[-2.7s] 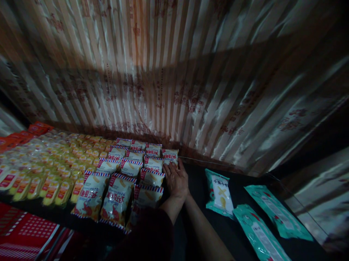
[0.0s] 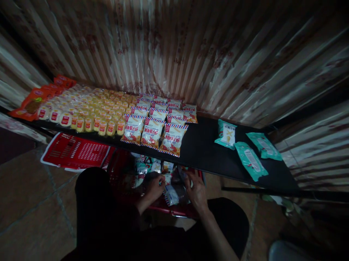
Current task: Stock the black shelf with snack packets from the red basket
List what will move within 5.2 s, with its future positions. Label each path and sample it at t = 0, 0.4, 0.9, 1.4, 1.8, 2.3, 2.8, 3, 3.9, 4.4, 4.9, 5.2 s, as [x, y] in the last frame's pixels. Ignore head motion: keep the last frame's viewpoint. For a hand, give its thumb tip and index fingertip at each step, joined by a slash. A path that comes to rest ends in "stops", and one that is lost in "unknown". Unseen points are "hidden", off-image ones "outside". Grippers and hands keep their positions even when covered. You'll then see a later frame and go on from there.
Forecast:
white cake snack packet with striped edges: [183, 176] [176, 174] [177, 173] [172, 179] [170, 184] [174, 188] [169, 188] [168, 187] [166, 186] [169, 183] [168, 182] [166, 181]
left hand: [164, 183]/[167, 181] [177, 185]/[174, 179] [170, 176]/[167, 178] [169, 186]/[167, 185] [173, 202]/[172, 198] [168, 184]/[168, 184] [168, 178]/[165, 176] [165, 175]/[163, 174] [162, 173]/[162, 174] [166, 191]/[164, 184] [163, 192]/[160, 179] [164, 186]/[160, 178]
right hand: [186, 177]/[184, 172] [177, 183]/[178, 173] [179, 186]/[175, 180] [176, 186]/[173, 193] [181, 183]/[179, 184] [180, 185]/[182, 179] [174, 187]/[176, 177] [173, 187]/[175, 175] [170, 192]/[170, 180] unknown

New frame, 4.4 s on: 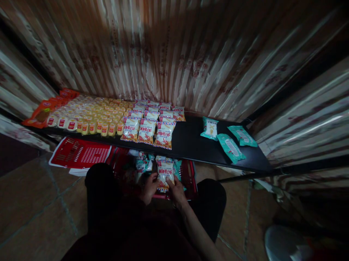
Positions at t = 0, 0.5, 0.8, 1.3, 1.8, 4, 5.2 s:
white cake snack packet with striped edges: [165, 173] [164, 172] [162, 171] [156, 174] [158, 176] [175, 173] [188, 146]
left hand: [162, 179]/[160, 174] [159, 180]/[157, 170] [160, 174]/[156, 169] [159, 168]/[158, 164] [153, 166]/[159, 168] [173, 174]/[170, 170] [183, 153]/[179, 144]

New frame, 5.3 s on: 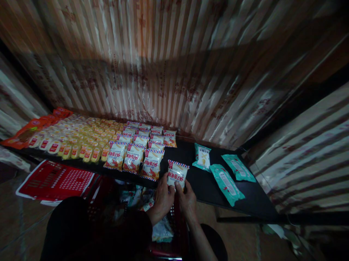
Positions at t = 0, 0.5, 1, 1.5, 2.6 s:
white cake snack packet with striped edges: [176, 176] [178, 165] [177, 154] [175, 146] [173, 143]
left hand: [172, 187]/[167, 173] [175, 185]/[170, 168] [178, 174]/[174, 160] [177, 162]/[172, 152] [174, 157]/[171, 148]
right hand: [178, 182]/[180, 178] [179, 169]/[180, 167] [179, 157]/[181, 155] [177, 149]/[179, 147] [174, 146]/[175, 145]

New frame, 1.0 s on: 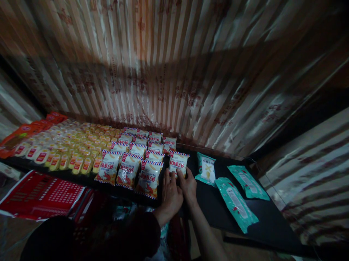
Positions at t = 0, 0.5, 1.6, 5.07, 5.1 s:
white cake snack packet with striped edges: [177, 165] [174, 156] [172, 153] stops
left hand: [178, 190]/[173, 172] [177, 175]/[172, 162] [173, 169]/[170, 158] [177, 172]/[174, 161] [177, 173]/[174, 162]
right hand: [179, 169]/[181, 166] [177, 159]/[179, 157] [173, 156]/[175, 154] [175, 162]/[182, 157] [175, 162]/[182, 157]

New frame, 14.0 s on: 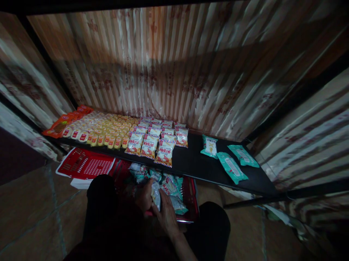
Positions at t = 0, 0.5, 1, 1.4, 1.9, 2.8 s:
white cake snack packet with striped edges: [155, 196] [162, 190] [169, 191] [170, 189] [172, 188] [184, 171]
right hand: [154, 202]/[158, 190] [161, 197]/[166, 185] [173, 190]/[174, 183] [177, 187]/[171, 186] [180, 186]/[175, 188] [188, 175]/[185, 173]

